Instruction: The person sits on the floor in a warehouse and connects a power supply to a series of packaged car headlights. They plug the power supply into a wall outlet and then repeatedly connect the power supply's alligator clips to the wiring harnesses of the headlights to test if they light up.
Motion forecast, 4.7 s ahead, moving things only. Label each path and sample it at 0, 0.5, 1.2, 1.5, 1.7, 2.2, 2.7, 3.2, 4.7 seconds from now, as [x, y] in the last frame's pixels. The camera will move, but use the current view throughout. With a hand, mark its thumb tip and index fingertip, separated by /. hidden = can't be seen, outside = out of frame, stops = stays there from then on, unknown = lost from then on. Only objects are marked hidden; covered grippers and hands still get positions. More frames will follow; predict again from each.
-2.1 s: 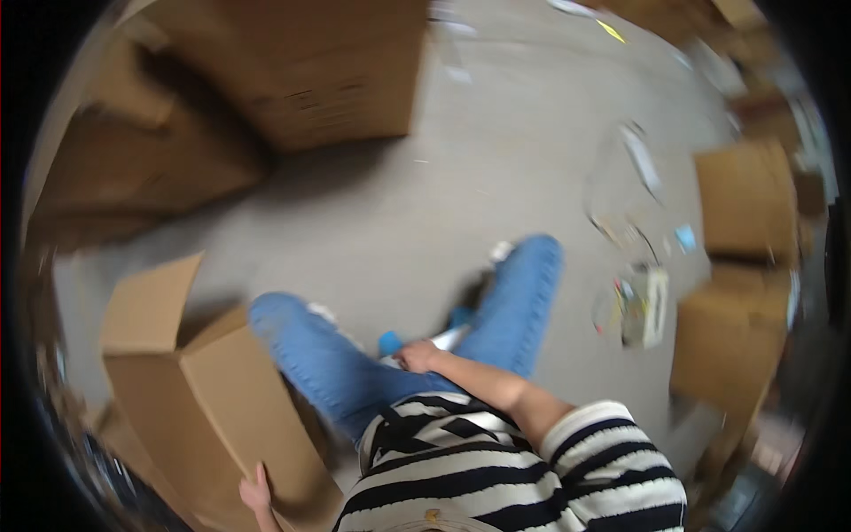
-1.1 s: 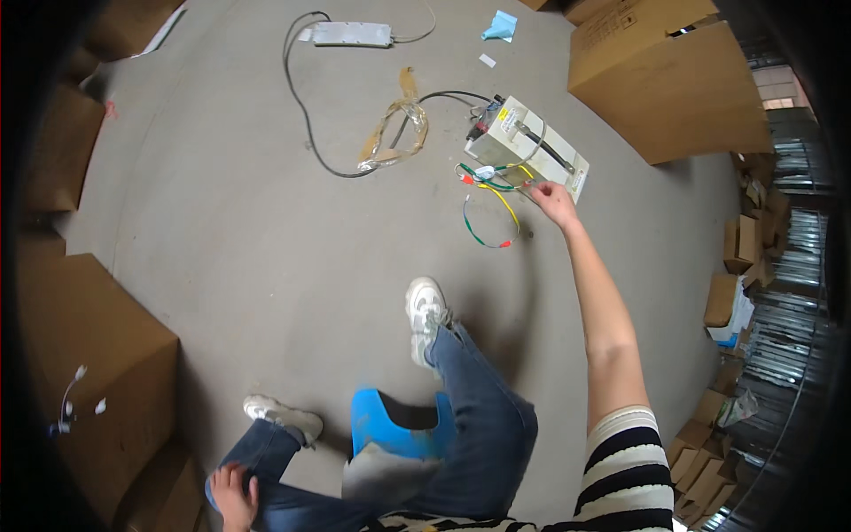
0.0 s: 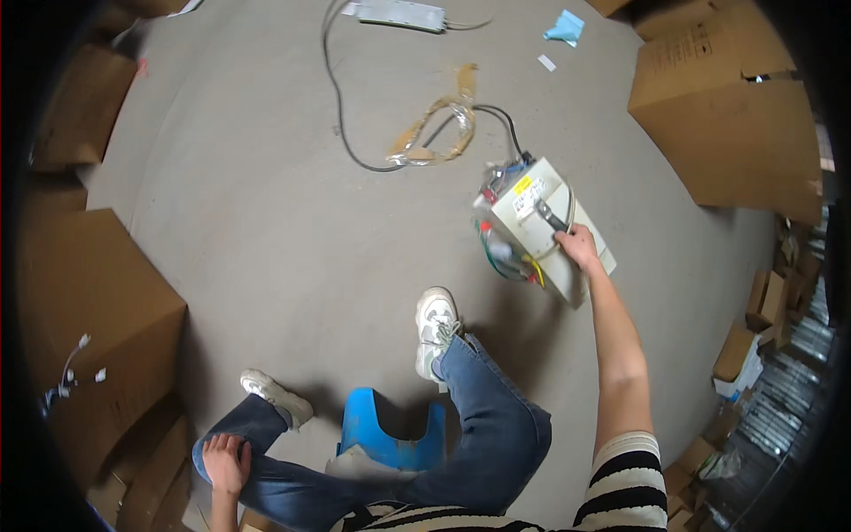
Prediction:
white power supply with carry handle: [551, 226] outside outside outside [390, 520] [477, 464] [435, 420] [370, 411] [467, 367]
yellow and green test lead with connectors: [505, 255] [505, 255] [505, 255] [505, 255] [505, 255] [505, 255] [505, 255] [505, 255] [425, 416]
left hand: [246, 449]/[240, 446] outside outside outside outside outside outside outside [337, 524]/[333, 520]
right hand: [558, 237]/[561, 237] [530, 320]/[536, 314] [417, 391]/[428, 391] [451, 369]/[460, 371] [482, 359]/[491, 361] [526, 387]/[532, 390] [467, 373]/[475, 367] [412, 362]/[423, 363] [484, 394]/[483, 408]

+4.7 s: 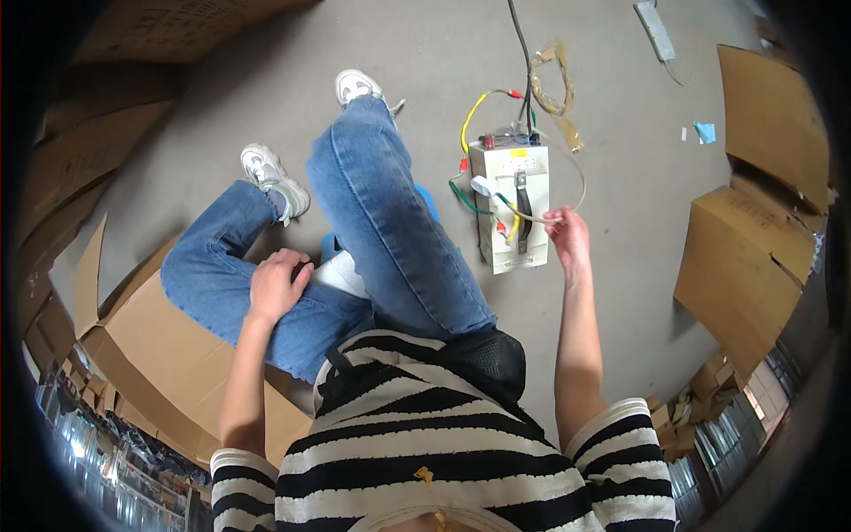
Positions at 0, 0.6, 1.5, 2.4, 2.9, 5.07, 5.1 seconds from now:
yellow and green test lead with connectors: [495, 199] [498, 200] [465, 120] [449, 114] [534, 90] [514, 149] [509, 142]
left hand: [308, 269]/[303, 263] [309, 267]/[304, 259] [304, 280]/[301, 272] [304, 290]/[301, 286] [307, 282]/[307, 277] [315, 260]/[317, 260] [316, 260]/[317, 259]
right hand: [566, 205]/[559, 215] [590, 201]/[584, 210] [475, 111]/[481, 118] [454, 117]/[447, 119] [549, 75]/[543, 77] [521, 168]/[518, 186] [518, 166]/[516, 185]

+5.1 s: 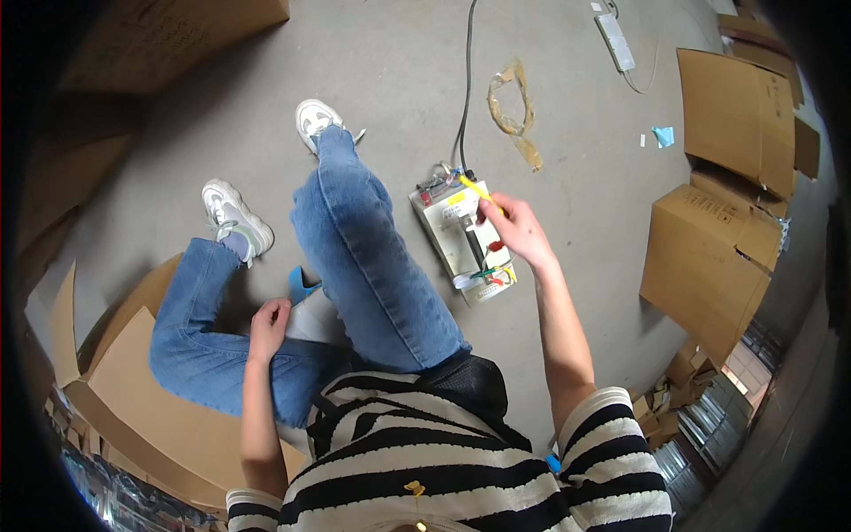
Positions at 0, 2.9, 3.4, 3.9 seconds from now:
left hand: [286, 306]/[287, 304] [296, 288]/[297, 285] [299, 287]/[299, 283] [255, 232]/[271, 232]

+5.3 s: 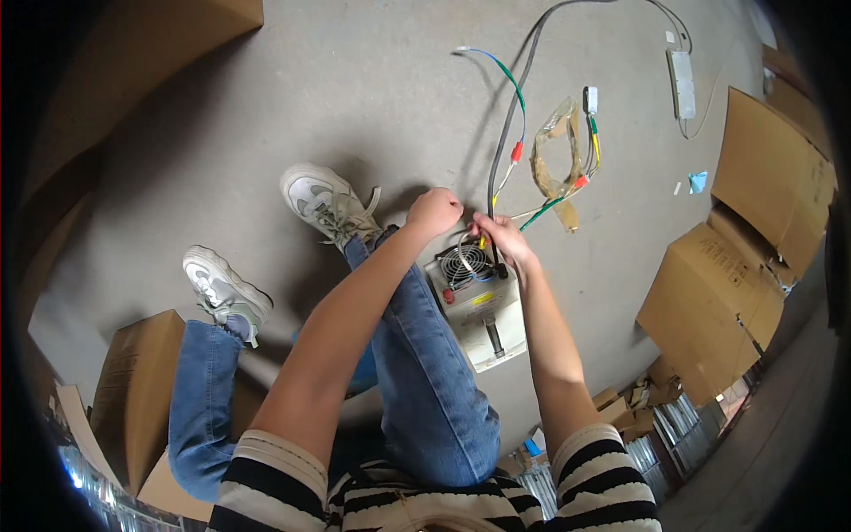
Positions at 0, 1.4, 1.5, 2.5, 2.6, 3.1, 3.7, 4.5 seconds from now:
yellow and green test lead with connectors: [499, 213] hidden hidden [548, 265] [539, 256] [538, 267] stops
right hand: [473, 218]/[478, 234] [519, 268]/[511, 245] [498, 441]/[503, 405] [545, 282]/[540, 287] [531, 286]/[530, 288] unknown

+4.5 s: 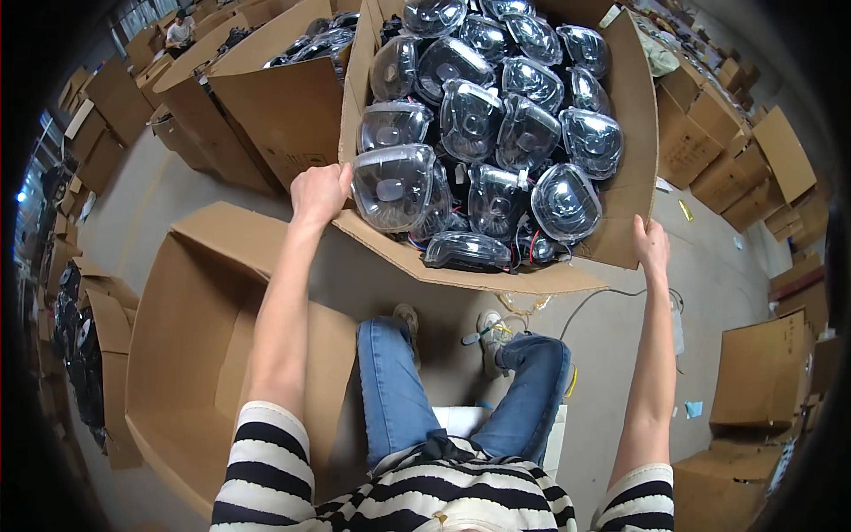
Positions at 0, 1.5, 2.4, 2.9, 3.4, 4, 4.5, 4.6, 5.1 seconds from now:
large cardboard box full of headlights: [492, 146] [545, 227] [513, 168] [499, 123] [490, 146] [470, 148] [498, 162] [495, 167] [475, 184]
blue plastic stool with white padding: [461, 420] [477, 420] [436, 362] stops
left hand: [348, 168]/[335, 184] [355, 401]/[364, 407] [316, 321]/[321, 318] [316, 180]/[306, 198] [320, 183]/[312, 202] [300, 180]/[291, 205] [280, 160]/[279, 177] [282, 158]/[279, 175] [275, 160]/[273, 171]
right hand: [637, 217]/[641, 230] [659, 266]/[658, 271] [649, 275]/[650, 279] [637, 272]/[635, 274] [603, 297]/[601, 306] [601, 292]/[598, 308] [585, 301]/[577, 306] [575, 314]/[570, 305] [541, 282]/[546, 265]

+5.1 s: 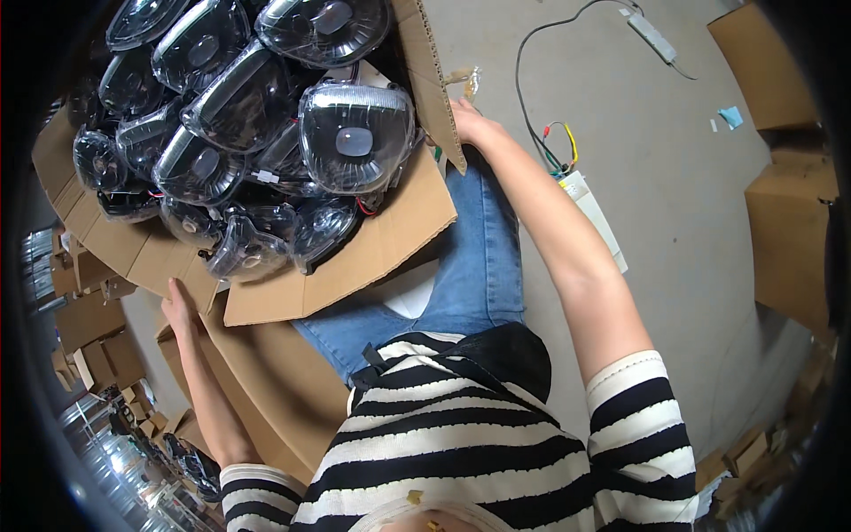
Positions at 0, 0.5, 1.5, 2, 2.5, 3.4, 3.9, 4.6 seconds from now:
yellow and green test lead with connectors: [566, 144] [566, 144] [566, 144] [566, 144] [566, 144] [566, 144] [566, 144] [498, 156]
large cardboard box full of headlights: [253, 146] [251, 152] [266, 131] [218, 127] [197, 94] [216, 115] [246, 119] [244, 139]
left hand: [171, 279]/[181, 285] [173, 274]/[184, 279] [183, 283]/[197, 297] [174, 261]/[184, 264] [178, 268]/[192, 282] [177, 273]/[194, 286] [179, 297]/[185, 314] [204, 348]/[212, 360]
right hand: [423, 141]/[421, 121] [440, 152]/[435, 134] [402, 240]/[394, 188] [460, 6]/[481, 5] [474, 17]/[487, 18] [468, 32]/[488, 37] [568, 198]/[564, 207] [506, 169]/[506, 163]

